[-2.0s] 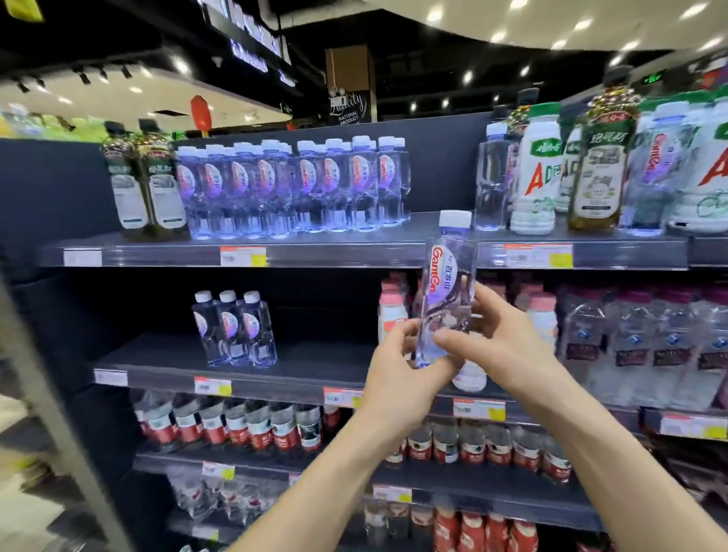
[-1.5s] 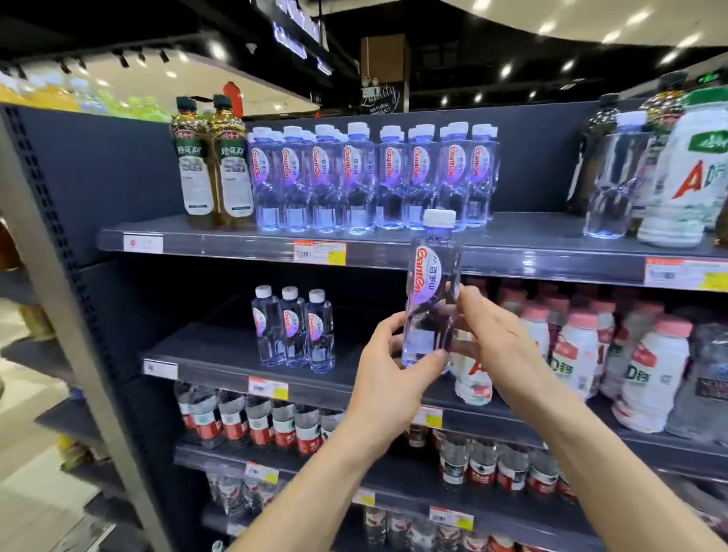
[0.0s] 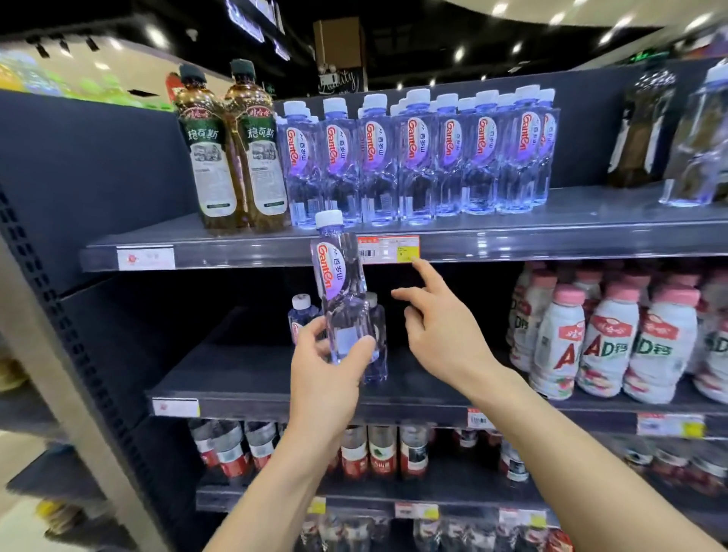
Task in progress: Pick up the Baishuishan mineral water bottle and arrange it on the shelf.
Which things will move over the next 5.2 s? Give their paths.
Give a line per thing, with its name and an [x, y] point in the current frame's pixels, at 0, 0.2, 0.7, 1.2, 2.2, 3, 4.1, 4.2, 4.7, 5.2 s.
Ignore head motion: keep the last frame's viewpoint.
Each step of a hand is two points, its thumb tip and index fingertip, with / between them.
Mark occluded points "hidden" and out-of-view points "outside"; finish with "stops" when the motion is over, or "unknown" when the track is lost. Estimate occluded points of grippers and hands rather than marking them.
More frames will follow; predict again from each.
clear Ganten water bottle: [342, 290] [344, 284] [350, 265] [350, 266] [419, 239] [478, 150] [456, 163] stops
left hand: [373, 334]/[343, 317] [370, 325]/[335, 305] [376, 309]/[337, 286] [378, 306]/[338, 285] [450, 294]/[408, 267] [457, 287]/[432, 255] [450, 299]/[431, 266] [450, 302]/[430, 269] [509, 333]/[480, 304] [712, 295]/[693, 255]
right hand: [409, 309]/[392, 293] [396, 305]/[381, 293] [392, 310]/[389, 295] [396, 311]/[389, 297] [408, 263]/[416, 245] [466, 164]/[488, 169] [448, 195]/[476, 195] [458, 196]/[485, 197] [539, 251]/[550, 212] outside

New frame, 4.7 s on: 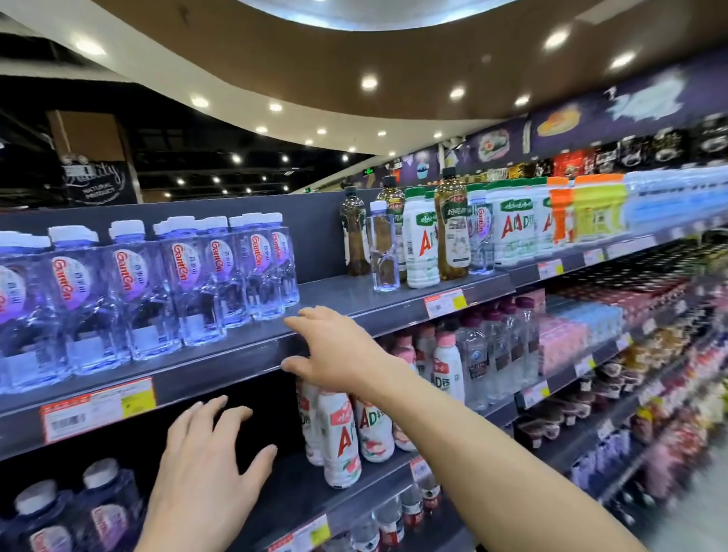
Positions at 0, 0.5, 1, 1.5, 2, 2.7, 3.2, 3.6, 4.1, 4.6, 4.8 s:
clear Ganten water bottle: [481, 232] [481, 232] [481, 232] [482, 232] [483, 231] [493, 214] [480, 243] [440, 270] [343, 281] [251, 253] [244, 274]
left hand: [270, 456]/[243, 429] [409, 360]/[391, 333] [468, 328]/[448, 307] [444, 337]/[420, 305] [443, 337]/[420, 310] [454, 323]/[427, 298] [455, 327]/[432, 305] [417, 346]/[390, 321] [302, 366]/[262, 327] [274, 409]/[243, 351] [275, 423]/[243, 357]
right hand: [283, 361]/[288, 320] [439, 326]/[432, 308] [491, 246]/[495, 239] [473, 235]/[494, 240] [471, 236]/[494, 246] [491, 220]/[500, 214] [480, 252]/[483, 247] [446, 279]/[436, 279] [339, 295]/[347, 289] [236, 262]/[265, 257] [227, 284]/[260, 278]

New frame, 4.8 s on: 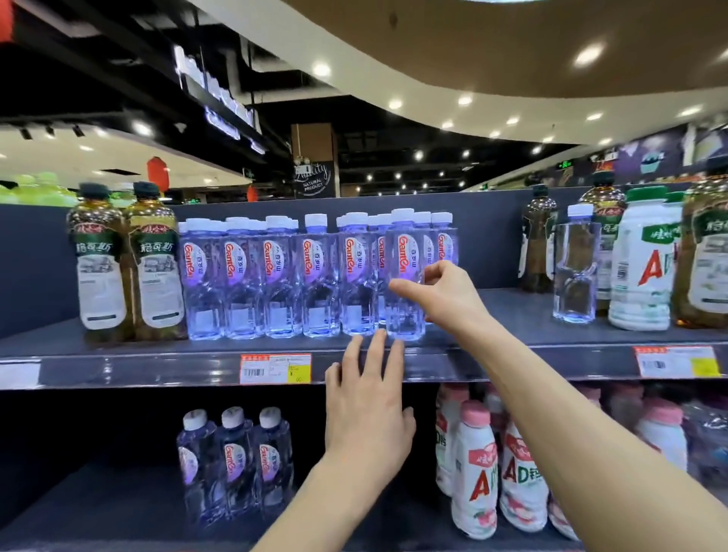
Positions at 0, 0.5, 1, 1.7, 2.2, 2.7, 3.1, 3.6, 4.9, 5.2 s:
clear Ganten water bottle: [577, 264] [577, 264] [577, 264] [577, 264] [577, 264] [577, 264] [577, 264] [577, 264] [566, 266] [550, 266]
left hand: [409, 436]/[389, 357] [409, 431]/[386, 354] [408, 429]/[388, 353] [411, 427]/[389, 352] [411, 428]/[389, 352] [411, 429]/[387, 361] [471, 377]/[420, 344] [578, 292]/[532, 274] [592, 308]/[561, 289] [567, 298]/[555, 290]
right hand: [386, 282]/[419, 280] [390, 321]/[424, 312] [403, 317]/[425, 312] [395, 317]/[428, 314] [388, 314]/[421, 314] [411, 321]/[436, 307] [500, 340]/[497, 321] [634, 406]/[631, 401] [674, 418]/[656, 416] [647, 347]/[645, 339]

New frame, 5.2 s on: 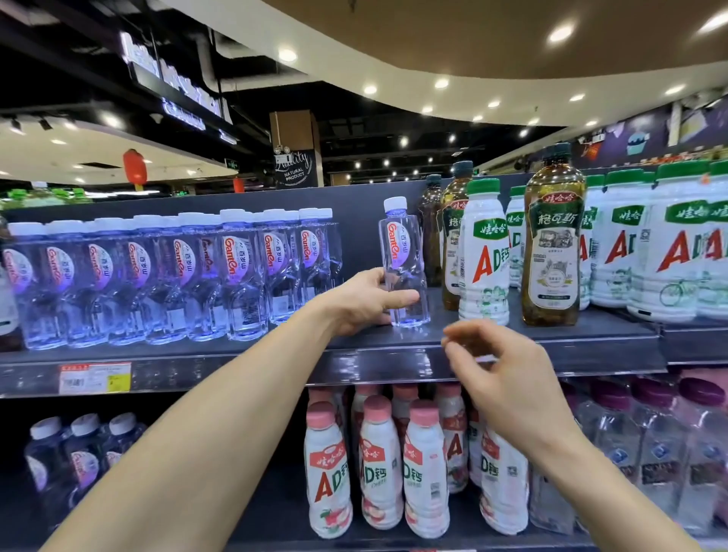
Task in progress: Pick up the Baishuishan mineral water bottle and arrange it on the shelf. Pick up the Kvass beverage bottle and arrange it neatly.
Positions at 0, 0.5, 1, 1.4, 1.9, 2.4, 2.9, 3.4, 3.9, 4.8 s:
clear Ganten water bottle: [403, 263] [378, 257] [315, 270] [283, 272] stops
left hand: [415, 296]/[408, 287] [385, 292]/[376, 277] [299, 335]/[274, 327] [283, 366]/[262, 343] [282, 363]/[265, 337] [278, 369]/[260, 344] [281, 379]/[258, 361] [361, 359]/[330, 322] [510, 300]/[461, 269] [489, 308]/[458, 284]
right hand: [448, 350]/[440, 342] [375, 279]/[377, 262] [301, 293]/[313, 282] [267, 294]/[286, 282] [268, 313]/[289, 296] [267, 315]/[293, 302] [293, 308]/[320, 296] [379, 327]/[379, 316] [565, 296]/[571, 292] [535, 283]/[557, 281]

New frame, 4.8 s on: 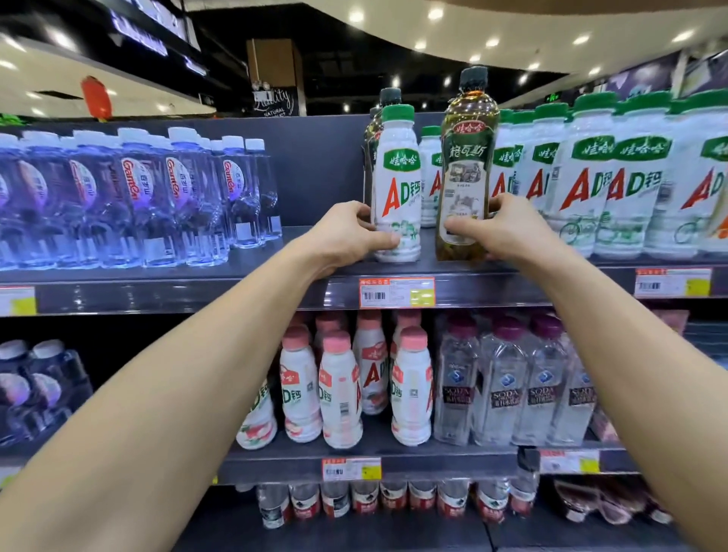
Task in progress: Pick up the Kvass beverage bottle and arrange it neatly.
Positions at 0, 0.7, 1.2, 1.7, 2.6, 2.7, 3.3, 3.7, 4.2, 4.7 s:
amber Kvass bottle with green cap: [466, 166] [468, 166] [469, 165] [468, 165] [466, 166] [467, 163] [422, 144] [364, 148] [335, 147] [343, 164]
white AD milk bottle with green cap: [397, 186] [402, 184] [402, 184] [402, 184] [402, 184] [402, 184] [402, 184] [402, 184] [398, 186] [451, 184]
left hand: [399, 243]/[378, 221] [397, 336]/[390, 285] [397, 349]/[398, 289] [396, 349]/[399, 288] [408, 344]/[403, 283] [416, 336]/[398, 280] [430, 200]/[408, 187] [388, 218]/[357, 186] [361, 201]/[327, 176] [362, 210]/[337, 191]
right hand: [443, 219]/[465, 217] [444, 221]/[466, 216] [446, 247]/[472, 214] [444, 245]/[474, 212] [447, 246]/[468, 214] [448, 242]/[470, 210] [407, 250]/[418, 216] [364, 244]/[377, 212] [367, 229]/[401, 228] [426, 238]/[448, 224]

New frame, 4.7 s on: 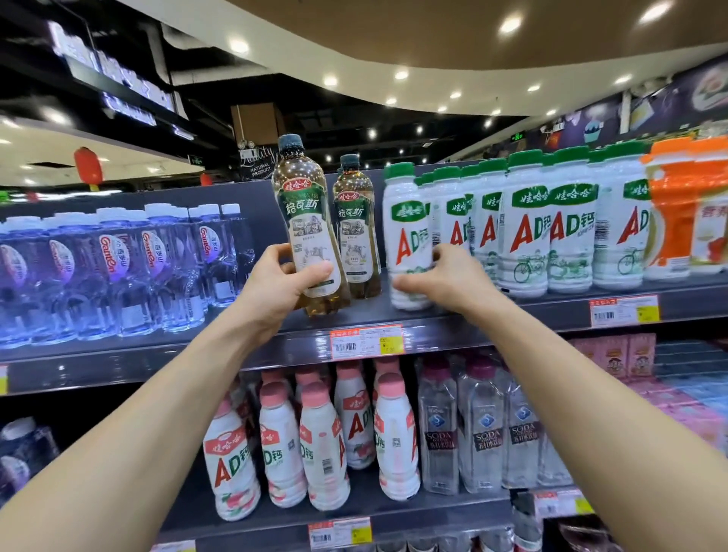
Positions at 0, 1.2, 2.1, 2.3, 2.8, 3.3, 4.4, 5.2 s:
amber Kvass bottle with green cap: [308, 225] [336, 231] [355, 231] [356, 230] [355, 231] [357, 231] [357, 229] [352, 228]
white AD milk bottle with green cap: [408, 237] [468, 233] stops
left hand: [328, 266]/[305, 250] [350, 278]/[332, 254] [375, 295]/[346, 252] [380, 295]/[348, 250] [367, 301]/[356, 247] [367, 298]/[355, 262] [334, 297]/[350, 258] [266, 402]/[269, 364]
right hand: [390, 288]/[411, 272] [446, 281]/[485, 281] [451, 272]/[485, 244] [395, 276]/[413, 248] [352, 289]/[359, 265] [354, 289]/[372, 262] [365, 294]/[370, 272] [392, 389]/[410, 330]

